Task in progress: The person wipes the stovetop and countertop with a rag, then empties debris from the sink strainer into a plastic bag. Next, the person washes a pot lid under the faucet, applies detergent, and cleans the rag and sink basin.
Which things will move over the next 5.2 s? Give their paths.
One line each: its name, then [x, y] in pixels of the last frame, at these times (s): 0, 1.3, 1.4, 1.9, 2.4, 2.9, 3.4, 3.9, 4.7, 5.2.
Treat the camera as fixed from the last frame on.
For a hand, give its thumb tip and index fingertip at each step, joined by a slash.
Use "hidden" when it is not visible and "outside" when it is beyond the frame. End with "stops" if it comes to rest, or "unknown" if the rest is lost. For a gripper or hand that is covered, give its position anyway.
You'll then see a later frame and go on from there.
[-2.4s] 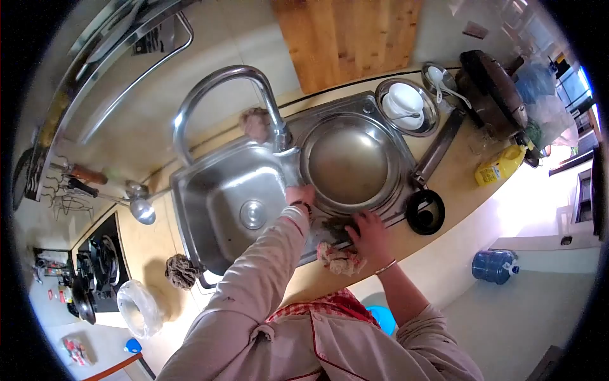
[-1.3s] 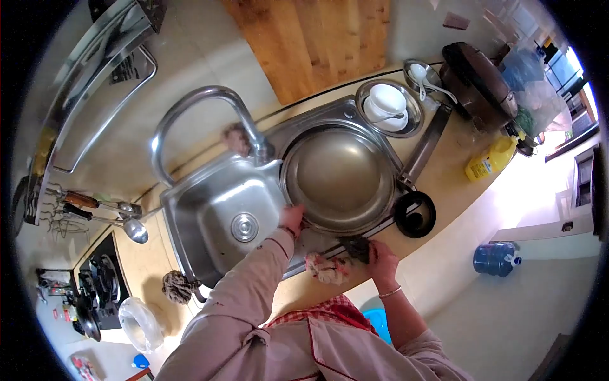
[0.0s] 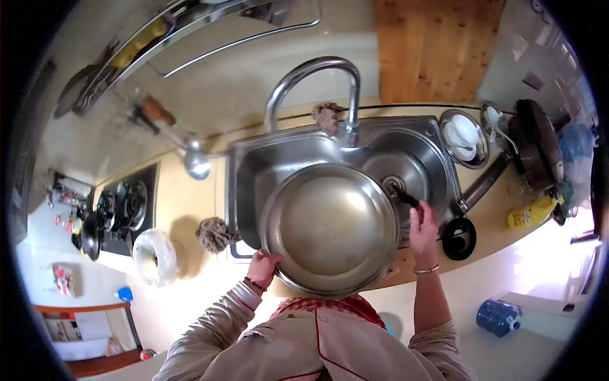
stainless steel pot lid: [330, 230] [289, 212] [291, 209] [307, 184] [283, 186] [253, 201] [276, 193] [266, 193] [260, 199] [280, 203]
left hand: [280, 256]/[280, 254] [250, 240]/[251, 237] [252, 229]/[254, 227] [286, 223]/[278, 220] [284, 230]/[288, 231] [249, 217]/[253, 207] [264, 204]/[268, 194] [244, 232]/[246, 201] [249, 233]/[251, 211] [272, 248]/[284, 237]
right hand: [410, 211]/[422, 201] [332, 224]/[333, 220] [339, 221]/[340, 217] [340, 200]/[343, 205] [327, 207]/[324, 182] [295, 245]/[290, 217] [355, 157]/[356, 158] [282, 137]/[281, 141] [231, 170]/[239, 153] [322, 171]/[311, 181]

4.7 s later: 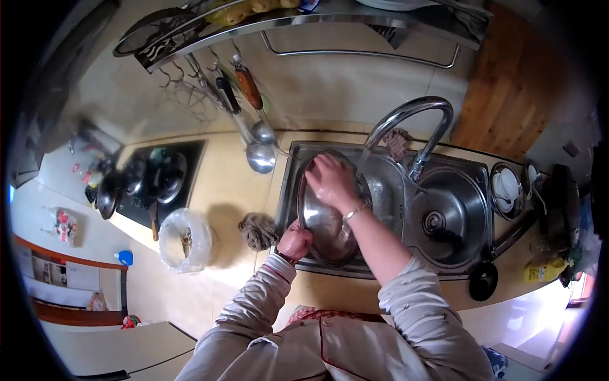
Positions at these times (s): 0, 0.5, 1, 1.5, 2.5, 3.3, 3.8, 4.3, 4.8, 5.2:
stainless steel pot lid: [330, 210] [344, 217] [350, 205] [345, 202] [338, 208] [321, 212] [353, 200] [339, 226] [309, 207] [337, 226]
left hand: [308, 241]/[315, 219] [324, 259]/[340, 251] [362, 228]/[354, 211] [322, 245]/[320, 239] [316, 242]/[317, 245] [295, 237]/[296, 223] [326, 229]/[320, 229] [313, 252]/[316, 253] [288, 246]/[275, 220] [281, 270]/[283, 245]
right hand: [309, 173]/[318, 158] [393, 196]/[376, 202] [380, 232]/[385, 227] [381, 225]/[380, 224] [297, 209]/[296, 200] [364, 207]/[370, 208] [381, 233]/[384, 231] [373, 250]/[374, 248] [412, 184]/[414, 187] [396, 219]/[385, 220]

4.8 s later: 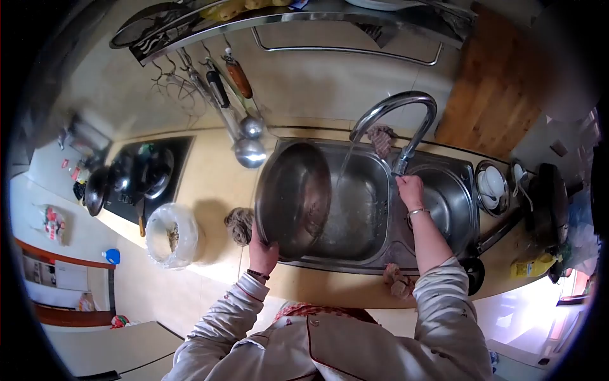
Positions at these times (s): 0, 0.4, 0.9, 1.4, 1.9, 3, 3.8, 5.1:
stainless steel pot lid: [294, 201] [322, 220] [319, 246] [325, 247] [333, 247] [311, 240] [131, 260] [85, 195]
left hand: [273, 240]/[260, 213] [266, 262]/[268, 236] [275, 267]/[279, 248] [274, 267]/[278, 247] [275, 249]/[266, 230] [241, 259]/[251, 257] [111, 275]/[121, 269] [79, 206]/[85, 207]
right hand: [396, 179]/[398, 183] [380, 213]/[370, 214] [393, 238]/[378, 240] [398, 236]/[384, 236] [395, 253]/[385, 245] [374, 255]/[362, 251] [166, 255]/[176, 245] [95, 187]/[97, 191]

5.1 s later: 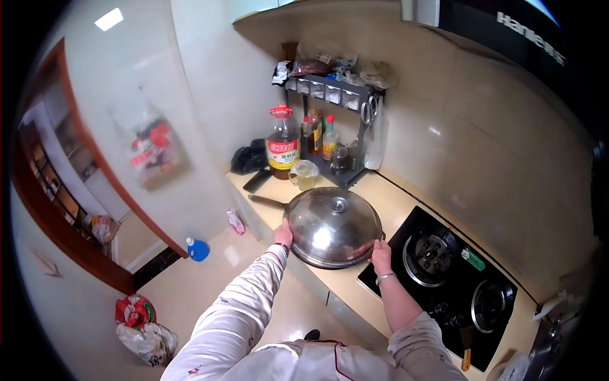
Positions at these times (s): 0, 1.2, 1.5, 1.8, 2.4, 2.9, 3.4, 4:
left hand: [285, 218]/[291, 228] [494, 237]/[501, 226] [541, 301]/[549, 294] [560, 300]/[560, 298] unknown
right hand: [377, 240]/[372, 247] [443, 325]/[450, 321] [504, 375]/[508, 371] unknown

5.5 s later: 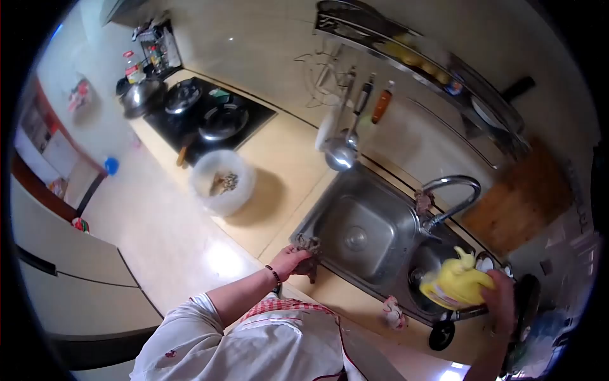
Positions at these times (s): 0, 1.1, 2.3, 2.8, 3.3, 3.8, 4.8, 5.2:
gray-brown rag: [306, 255] [293, 217] [313, 187] [305, 175] [308, 179] [302, 207] [266, 149] [272, 173]
yellow detergent bottle: [457, 282] [294, 149] [307, 157] [297, 141] [296, 146] [303, 149] stops
left hand: [310, 253]/[314, 250] [292, 222]/[300, 214] [306, 147]/[311, 129] [321, 136]/[322, 135] [320, 131]/[321, 129] [279, 199]/[289, 214] [247, 236]/[252, 236] [253, 233]/[258, 234]
right hand: [483, 289]/[485, 277] [311, 174]/[314, 162] [327, 178]/[320, 172] [317, 167]/[319, 159] [317, 175]/[317, 164] [313, 204]/[308, 195] [261, 156]/[267, 151] [273, 179]/[277, 175]

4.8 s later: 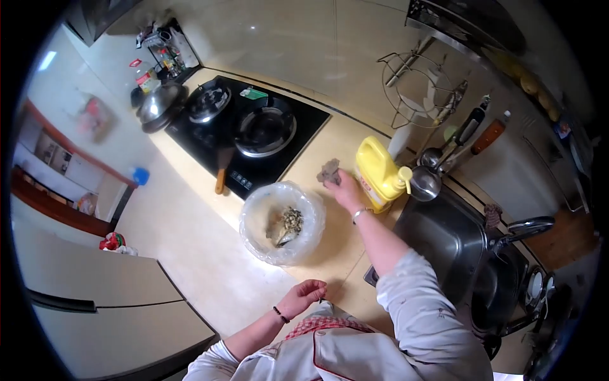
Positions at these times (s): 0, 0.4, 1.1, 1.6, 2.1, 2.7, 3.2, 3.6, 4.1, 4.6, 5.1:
gray-brown rag: [330, 172] [339, 200] [442, 267] [432, 252] [451, 241] [413, 222] [434, 216] [433, 224] [427, 195] [459, 223] [454, 238]
yellow detergent bottle: [380, 174] [380, 174] [374, 169] [369, 168] stops
left hand: [323, 291]/[326, 287] [329, 287]/[333, 284] [389, 220]/[385, 204] [384, 230]/[382, 213] stops
right hand: [326, 183]/[332, 175] [343, 210]/[346, 203] [445, 264]/[445, 266] [432, 255]/[436, 242] [459, 243]/[458, 243] [408, 227]/[416, 216] [429, 224]/[428, 224] [425, 238]/[424, 227] [429, 202]/[425, 196] [464, 224]/[463, 209] [446, 242]/[451, 234]

